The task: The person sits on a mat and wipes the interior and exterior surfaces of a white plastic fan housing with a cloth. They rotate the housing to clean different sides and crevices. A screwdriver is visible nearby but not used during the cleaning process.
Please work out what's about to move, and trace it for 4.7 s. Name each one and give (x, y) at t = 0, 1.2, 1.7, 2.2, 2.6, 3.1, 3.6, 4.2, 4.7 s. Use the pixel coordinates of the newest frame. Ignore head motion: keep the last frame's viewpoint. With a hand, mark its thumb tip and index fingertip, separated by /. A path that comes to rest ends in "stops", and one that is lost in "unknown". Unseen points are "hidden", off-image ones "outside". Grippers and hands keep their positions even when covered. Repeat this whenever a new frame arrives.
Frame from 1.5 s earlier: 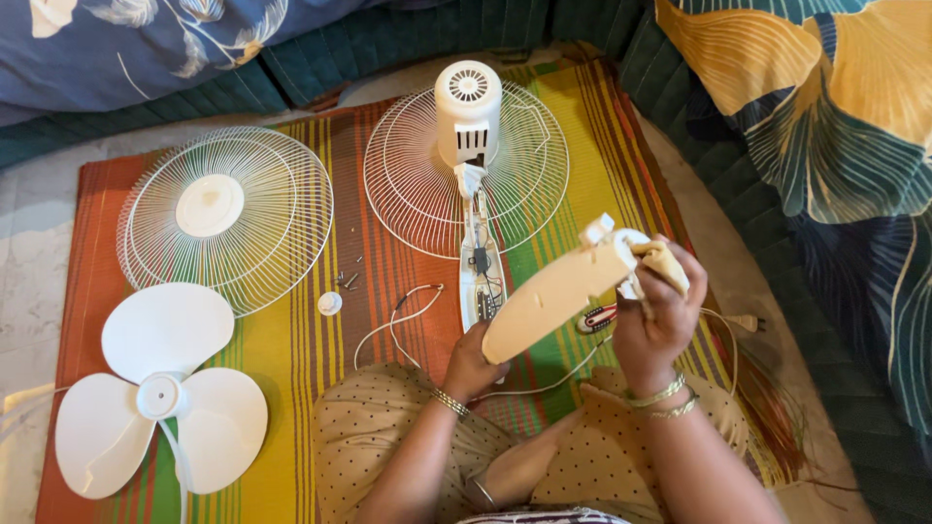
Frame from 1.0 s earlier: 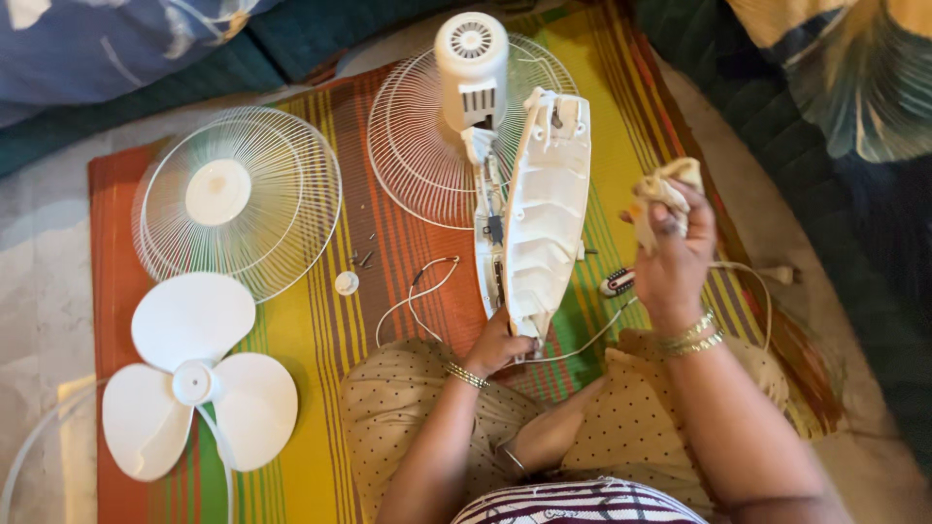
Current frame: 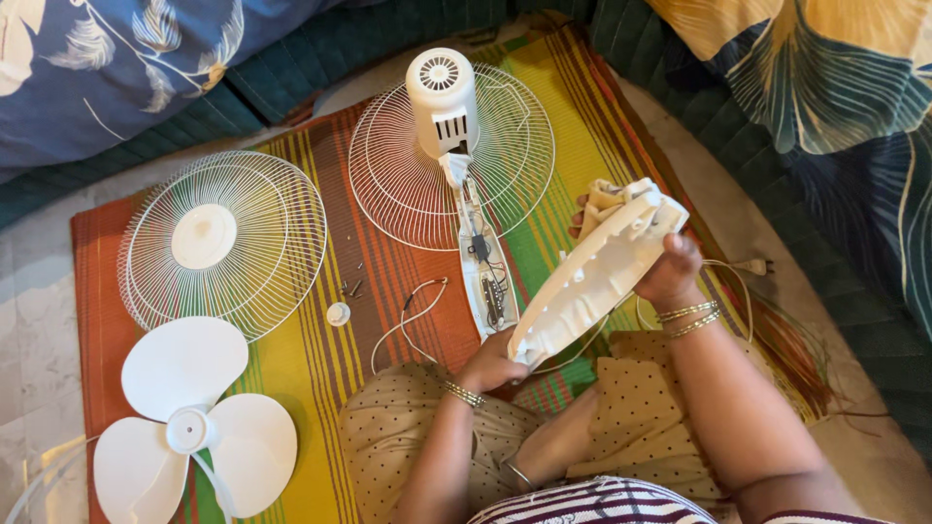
white plastic fan housing cover: (600, 274) (525, 222) (519, 254) (533, 249) (527, 244) (438, 293) (447, 279) (493, 295) (482, 288)
stained cream cleaning cloth: (604, 204) (556, 278) (558, 298) (568, 289) (536, 304) (498, 322) (474, 335) (492, 351) (494, 349)
left hand: (525, 371)/(536, 333) outside outside outside/(804, 509) (483, 356)/(464, 304) (437, 343)/(457, 310) (450, 347)/(456, 306) (481, 351)/(487, 311) (464, 355)/(485, 324)
right hand: (672, 239)/(600, 185) (523, 303)/(520, 272) (529, 327)/(528, 287) (538, 318)/(541, 280) (535, 308)/(524, 287) (480, 324)/(478, 316) (476, 347)/(466, 324) (491, 357)/(484, 347) (494, 342)/(482, 329)

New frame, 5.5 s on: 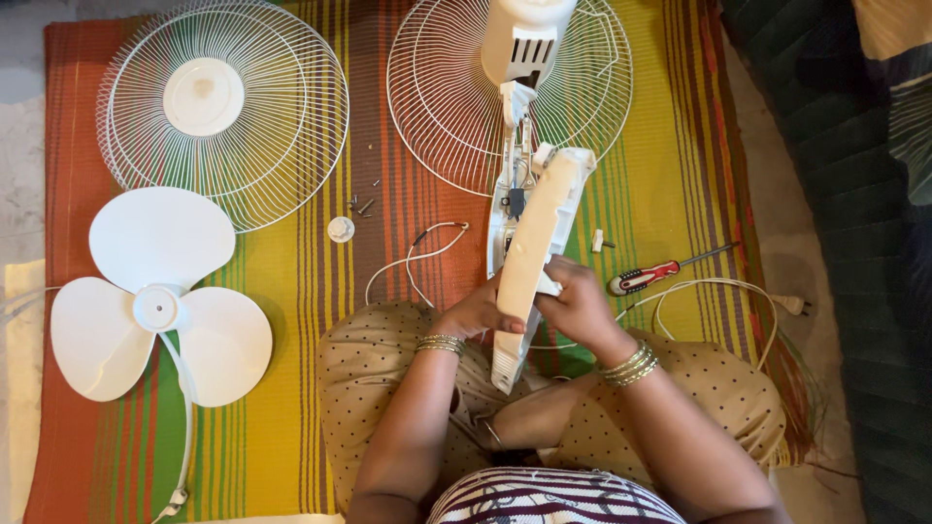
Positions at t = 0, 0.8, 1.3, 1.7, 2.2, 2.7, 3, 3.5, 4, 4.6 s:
white plastic fan housing cover: (539, 255) (469, 247) (474, 263) (489, 259) (478, 239) (493, 241) (463, 232) (464, 225) (456, 228) (529, 242)
stained cream cleaning cloth: (549, 285) (596, 263) (583, 265) (584, 266) (586, 252) (572, 241) (550, 245) (539, 261) (538, 265) (544, 273)
left hand: (520, 328)/(536, 263) (413, 321)/(510, 295) (415, 344)/(516, 308) (434, 342)/(525, 293) (459, 305)/(528, 256) (468, 302)/(527, 264) (452, 275)/(495, 231) (463, 278)/(496, 228) (450, 281)/(493, 228) (513, 314)/(524, 255)
right hand: (539, 295)/(533, 281) (598, 264)/(585, 234) (582, 268)/(573, 235) (588, 265)/(573, 236) (612, 245)/(596, 219) (564, 251)/(603, 205) (536, 262)/(598, 206) (530, 273)/(548, 253) (519, 274)/(538, 250) (546, 278)/(547, 251)

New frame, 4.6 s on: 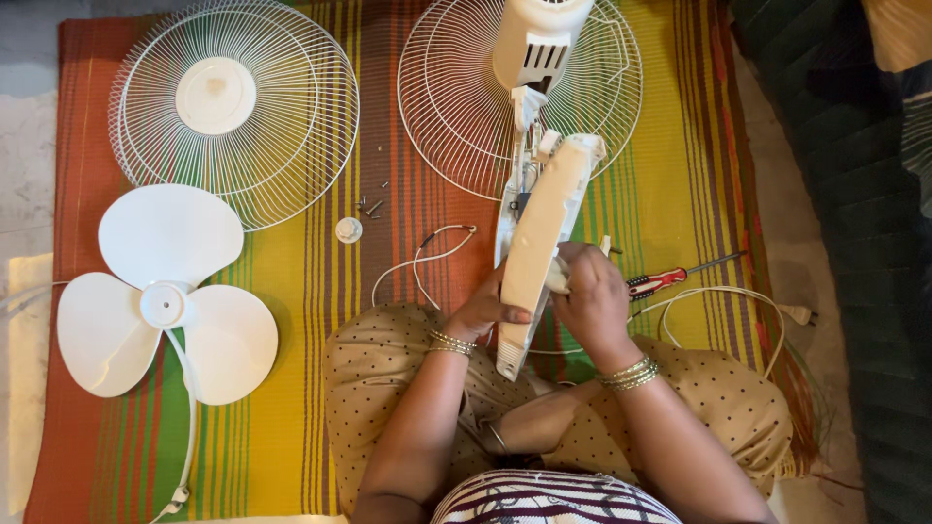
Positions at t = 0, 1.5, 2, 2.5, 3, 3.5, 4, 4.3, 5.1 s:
white plastic fan housing cover: (542, 245) (559, 259) (559, 255) (518, 223) (521, 222) (516, 222) (533, 234) (462, 218) (498, 258)
stained cream cleaning cloth: (558, 275) (571, 294) (587, 284) (595, 268) (582, 267) (598, 269) (595, 279) (516, 307) (536, 303)
left hand: (524, 316)/(536, 257) (537, 327)/(548, 262) (537, 326)/(549, 254) (529, 296)/(531, 240) (521, 286)/(526, 239) (537, 286)/(487, 224) (544, 314)/(499, 232) (479, 277)/(455, 230) (484, 284)/(472, 250)
right hand: (558, 281)/(561, 254) (547, 297)/(545, 278) (566, 289)/(575, 268) (584, 277)/(589, 249) (586, 261)/(576, 242) (598, 263)/(597, 248) (575, 275)/(591, 263) (507, 306)/(515, 292) (523, 304)/(540, 293)

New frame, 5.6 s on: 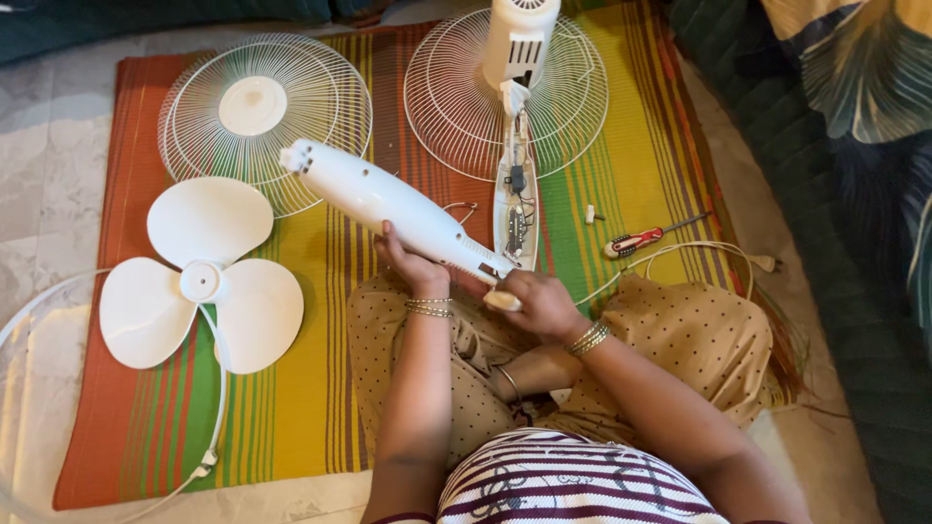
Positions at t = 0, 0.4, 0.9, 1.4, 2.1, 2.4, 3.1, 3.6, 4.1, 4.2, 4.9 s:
white plastic fan housing cover: (396, 208) (408, 234) (411, 249) (352, 249) (423, 256) (621, 198) (436, 160) (458, 174) (455, 182) (463, 175) (459, 172)
stained cream cleaning cloth: (502, 300) (522, 282) (548, 287) (575, 251) (717, 210) (739, 200) (579, 262) (527, 275) (532, 260) (534, 256) (536, 232)
left hand: (384, 227)/(388, 220) (373, 252)/(389, 219) (379, 272)/(395, 235) (323, 305)/(333, 238) (530, 338)/(441, 247) (661, 256)/(579, 171) (439, 197)/(440, 175) (441, 209)/(449, 193) (437, 199)/(454, 186) stops
right hand: (498, 307)/(502, 291) (509, 289)/(520, 275) (530, 299)/(529, 285) (571, 261)/(551, 251) (727, 211)/(705, 204) (752, 204)/(728, 199) (572, 249)/(559, 234) (513, 265)/(520, 225) (521, 259)/(533, 215) (521, 262)/(535, 212) (528, 222)/(540, 211)

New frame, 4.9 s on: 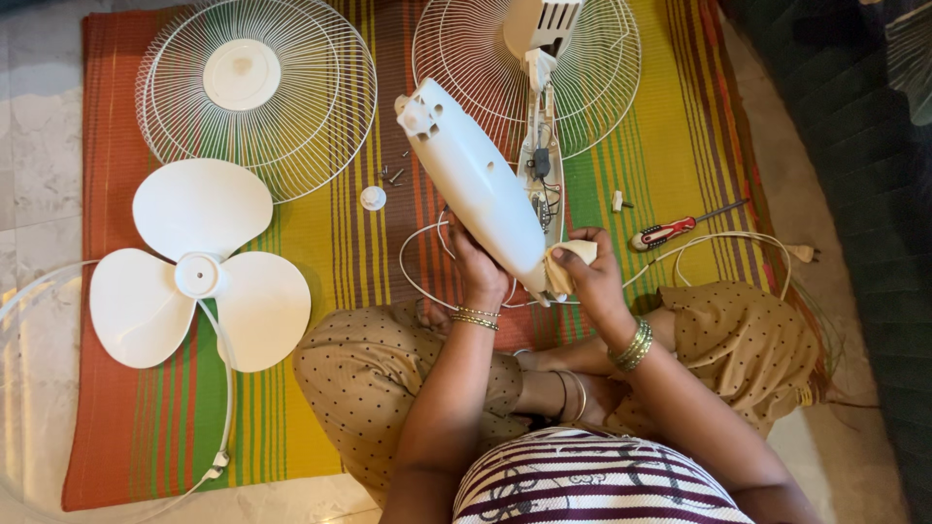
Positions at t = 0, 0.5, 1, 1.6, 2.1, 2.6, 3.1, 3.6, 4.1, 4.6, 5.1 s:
white plastic fan housing cover: (476, 189) (491, 208) (498, 208) (559, 232) (530, 222) (515, 219) (519, 241) (548, 253) (558, 273) (565, 278) (569, 273)
stained cream cleaning cloth: (568, 262) (556, 238) (536, 304) (614, 236) (550, 309) (551, 318) (547, 324) (579, 293) (568, 249) (563, 264) (574, 275)
left hand: (458, 219)/(474, 200) (490, 220)/(507, 205) (486, 220)/(504, 208) (534, 236)/(560, 236) (493, 228)/(521, 228) (483, 267)/(499, 224) (482, 260)/(514, 248) (509, 272)/(549, 255) (528, 283)/(559, 254) (546, 292)/(562, 252) (553, 306)/(565, 257)
right hand: (558, 251)/(572, 236) (535, 228)/(557, 215) (532, 304)/(537, 289) (589, 220)/(616, 216) (539, 312)/(552, 295) (530, 320)/(547, 301) (534, 330)/(536, 303) (569, 299)/(586, 271) (577, 252)/(560, 237) (574, 269)/(560, 243) (583, 278)/(575, 249)

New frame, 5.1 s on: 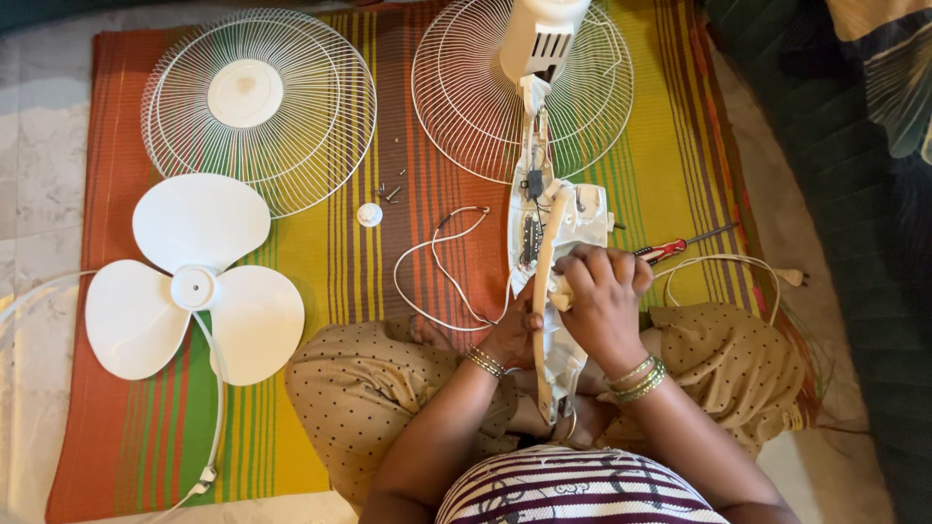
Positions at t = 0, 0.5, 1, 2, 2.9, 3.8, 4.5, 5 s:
white plastic fan housing cover: (559, 291) (564, 296) (560, 296) (522, 281) (527, 283) (550, 340) (541, 313) (502, 292)
stained cream cleaning cloth: (561, 294) (563, 293) (573, 308) (578, 280) (541, 287) (498, 199) (494, 278) (487, 330)
left hand: (541, 323)/(556, 275) (541, 324)/(565, 282) (528, 320)/(561, 287) (486, 272)/(516, 260) (526, 274)/(541, 266) (559, 301)/(588, 296) (524, 298)/(540, 288) (484, 300)/(524, 277)
right hand: (570, 298)/(563, 268) (573, 290)/(562, 245) (557, 309)/(585, 289) (568, 288)/(572, 255) (533, 322)/(531, 279) (497, 241)/(493, 197) (506, 316)/(486, 287) (494, 368)/(476, 352)

